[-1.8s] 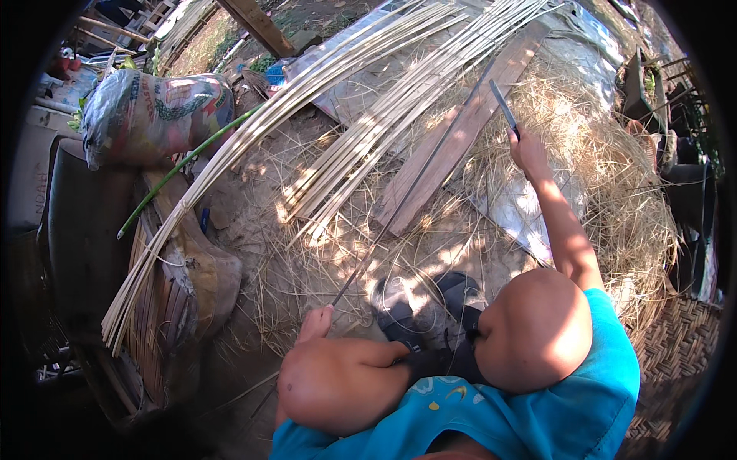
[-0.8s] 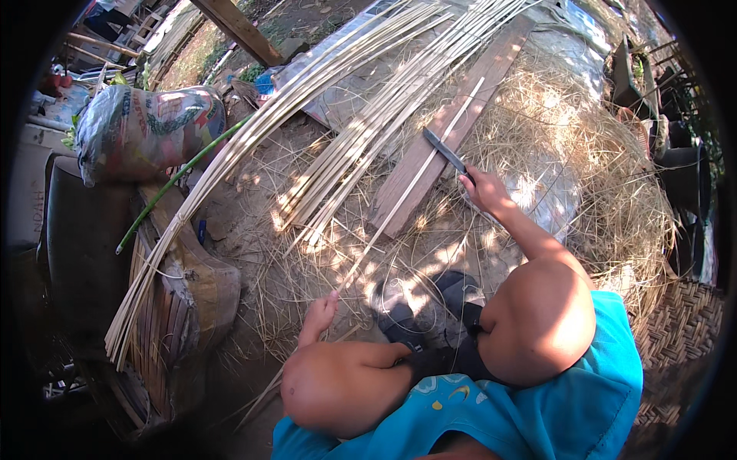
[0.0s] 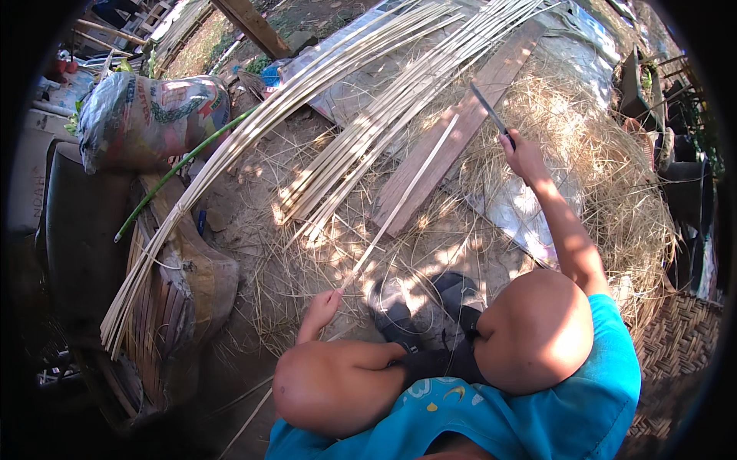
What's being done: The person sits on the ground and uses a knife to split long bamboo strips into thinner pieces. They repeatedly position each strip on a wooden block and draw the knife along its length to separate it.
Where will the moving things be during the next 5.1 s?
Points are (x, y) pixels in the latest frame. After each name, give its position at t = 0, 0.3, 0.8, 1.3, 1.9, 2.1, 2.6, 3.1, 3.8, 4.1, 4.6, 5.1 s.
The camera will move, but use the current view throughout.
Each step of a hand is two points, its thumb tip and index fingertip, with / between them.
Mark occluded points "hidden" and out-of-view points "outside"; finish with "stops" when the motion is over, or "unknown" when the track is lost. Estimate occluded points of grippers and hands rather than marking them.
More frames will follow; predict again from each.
knife with black handle: (493, 114) (396, 236) (416, 199) (497, 124) (466, 141) (487, 140) (425, 183) (407, 230) (467, 155) (466, 158) (475, 168) (434, 197)
long thin bamboo strip: (355, 273) (358, 270) (358, 269) (348, 284) (341, 279) (346, 279) (344, 282) (344, 289) (287, 334) stops
left hand: (339, 287)/(336, 300) (364, 264)/(360, 268) (365, 259)/(364, 265) (349, 281)/(346, 293) (357, 264)/(351, 267) (359, 268)/(357, 272) (363, 258)/(359, 275) (358, 272)/(354, 281) (302, 333)/(297, 330) (280, 236)/(278, 230) (319, 167)/(315, 164) (314, 124)/(313, 135)
right hand: (500, 134)/(504, 132) (427, 243)/(427, 228) (439, 218)/(438, 202) (495, 148)/(502, 145) (479, 166)/(484, 160) (496, 164)/(499, 163) (445, 206)/(448, 196) (450, 222)/(450, 205) (477, 177)/(483, 167) (474, 183)/(478, 174) (482, 195)/(488, 186) (450, 236)/(453, 216)

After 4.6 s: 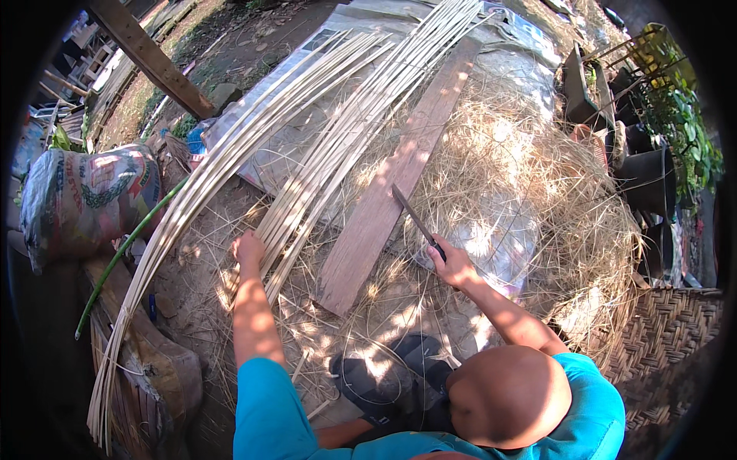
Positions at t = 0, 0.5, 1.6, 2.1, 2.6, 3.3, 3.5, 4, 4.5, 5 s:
knife with black handle: (418, 221) (378, 260) (345, 281) (359, 245) (326, 393) (349, 283) (344, 297) (335, 319) (344, 295) (402, 235)
long thin bamboo strip: hidden (286, 127) (401, 167) (391, 174) (392, 174) (394, 173) (393, 182) (390, 178) (395, 177) (390, 205)
left hand: (256, 237)/(250, 233) (237, 207)/(239, 217) (405, 170)/(402, 173) (397, 166)/(388, 171) (400, 168)/(392, 174) (408, 169)/(396, 177) (405, 170)/(390, 176) (403, 167)/(390, 173) (409, 171)/(395, 173) (330, 270)/(307, 284)
right hand: (430, 250)/(435, 236) (402, 298)/(402, 276) (385, 307)/(379, 290) (384, 312)/(378, 301) (380, 366)/(363, 354) (389, 308)/(389, 298) (386, 310)/(387, 305) (380, 320)/(378, 309) (379, 314)/(379, 310) (426, 271)/(425, 246)

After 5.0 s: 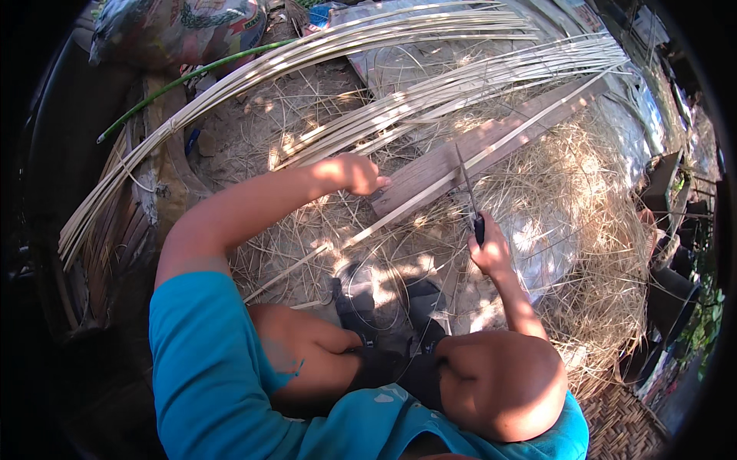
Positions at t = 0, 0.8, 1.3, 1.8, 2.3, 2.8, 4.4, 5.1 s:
knife with black handle: (470, 191) (379, 233) (491, 161) (556, 165) (487, 163) (429, 188) (539, 151) (391, 211)
long thin bamboo strip: (474, 160) (457, 151) (462, 162) (440, 179) (425, 177) (433, 174) (398, 187) (396, 194)
left hand: (393, 184)/(362, 186) (349, 235)/(342, 232) (347, 241)/(346, 245) (336, 245)/(327, 250) (296, 262)/(294, 277) (322, 252)/(321, 260) (285, 262)/(278, 272) (312, 254)/(308, 264)
right hand: (473, 234)/(484, 212) (419, 244)/(423, 232) (495, 191)/(501, 190) (533, 185)/(537, 190) (490, 192)/(496, 193) (450, 218)/(455, 204) (537, 182)/(541, 183) (448, 213)/(453, 205)

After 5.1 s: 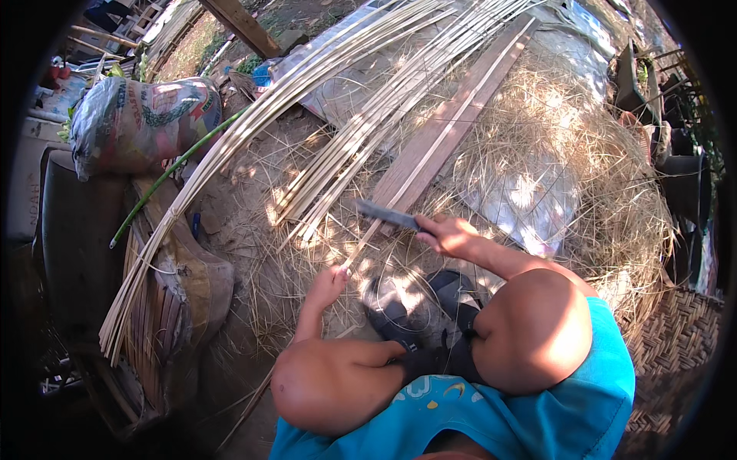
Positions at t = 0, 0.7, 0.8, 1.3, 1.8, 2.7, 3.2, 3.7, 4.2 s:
knife with black handle: (394, 217) (459, 139) (526, 107) (451, 152) (451, 154) (484, 124) (445, 155) (455, 149) (447, 156)
long thin bamboo strip: (393, 201) (375, 207) (374, 212) (371, 243) (383, 229) (408, 197) (389, 215) (388, 211) (368, 242)
left hand: (338, 280)/(338, 291) (309, 301)/(307, 313) (302, 309)/(299, 321) (354, 275)/(345, 269) (369, 218)/(354, 205) (353, 258)/(351, 259) (342, 284)/(339, 293) (350, 269)/(342, 272) (325, 298)/(324, 313)
right hand: (444, 201)/(447, 191) (496, 146)/(501, 140) (515, 131)/(519, 130) (461, 176)/(465, 167) (461, 180)/(467, 166) (483, 157)/(488, 156) (474, 167)/(479, 163) (480, 177)/(483, 174) (458, 185)/(461, 172)

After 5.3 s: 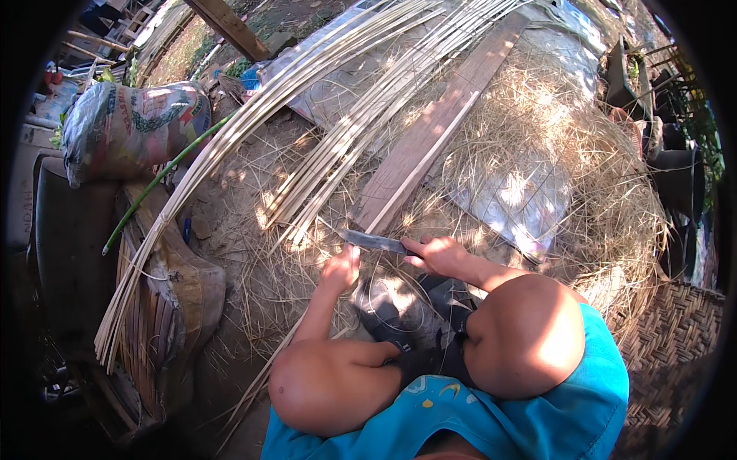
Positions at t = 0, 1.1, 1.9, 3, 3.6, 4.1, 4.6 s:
knife with black handle: (382, 243) (452, 144) (484, 122) (411, 193) (456, 155) (457, 175) (446, 177)
long thin bamboo strip: (351, 253) (339, 276) (327, 289) (325, 283) (282, 342) stops
left hand: (356, 258)/(351, 258) (340, 273)/(338, 284) (335, 275)/(332, 284) (329, 277)/(325, 295) (269, 235)/(262, 226) (351, 137)/(346, 130) (335, 73)/(322, 76)
right hand: (424, 234)/(422, 216) (459, 177)/(462, 168) (484, 146)/(488, 147) (449, 199)/(452, 187) (462, 182)/(467, 174) (466, 203)/(470, 192) (454, 212)/(462, 200)

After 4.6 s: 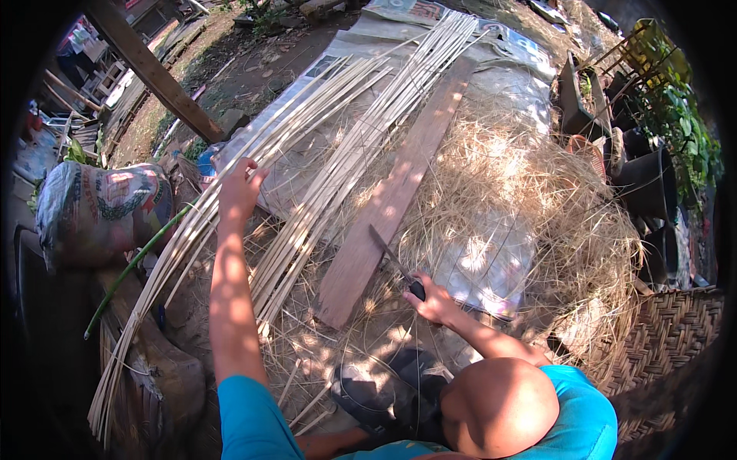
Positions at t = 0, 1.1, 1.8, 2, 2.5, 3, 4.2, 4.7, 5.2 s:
knife with black handle: (395, 260) (346, 311) (362, 251) (326, 372) (375, 287) (368, 270) (352, 301) (343, 327) (407, 215)
long thin bamboo strip: (263, 163) (392, 198) (390, 196) (395, 193) (379, 206) (378, 221) (375, 236) (358, 261) (356, 270)
left hand: (269, 172)/(259, 175) (392, 192)/(387, 197) (398, 195)/(393, 205) (400, 194)/(391, 202) (369, 222)/(364, 216) (335, 326)/(342, 338) (322, 348)/(320, 354) (303, 385)/(305, 394) (288, 395)/(290, 404)
right hand: (407, 295)/(415, 279) (385, 345)/(380, 329) (381, 335)/(381, 330) (379, 381)/(367, 369) (379, 307)/(383, 311) (394, 292)/(396, 275) (380, 319)/(380, 306) (387, 302)/(387, 289) (416, 247)/(420, 243)

